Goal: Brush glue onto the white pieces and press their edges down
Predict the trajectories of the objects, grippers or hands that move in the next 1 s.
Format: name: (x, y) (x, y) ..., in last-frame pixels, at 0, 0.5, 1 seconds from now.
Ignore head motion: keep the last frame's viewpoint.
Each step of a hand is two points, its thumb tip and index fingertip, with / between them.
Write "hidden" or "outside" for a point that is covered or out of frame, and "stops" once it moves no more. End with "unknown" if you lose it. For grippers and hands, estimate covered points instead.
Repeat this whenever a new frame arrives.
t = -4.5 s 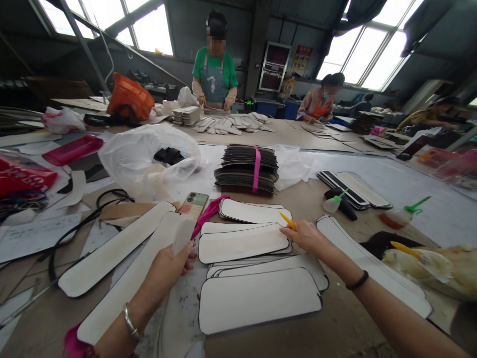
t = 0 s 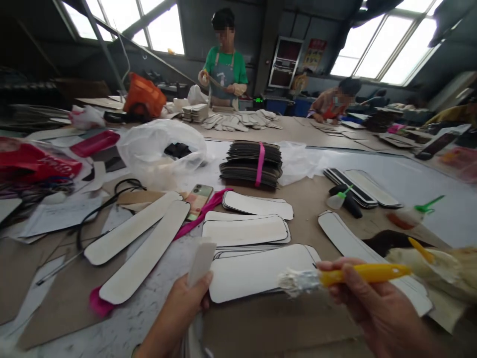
yellow-handled glue brush: (344, 275) (270, 271) (257, 275)
left hand: (216, 270)/(208, 292) (208, 276)/(205, 295) (208, 276)/(205, 296)
right hand: (344, 266)/(337, 266) (259, 265)/(258, 266) (248, 267)/(246, 269)

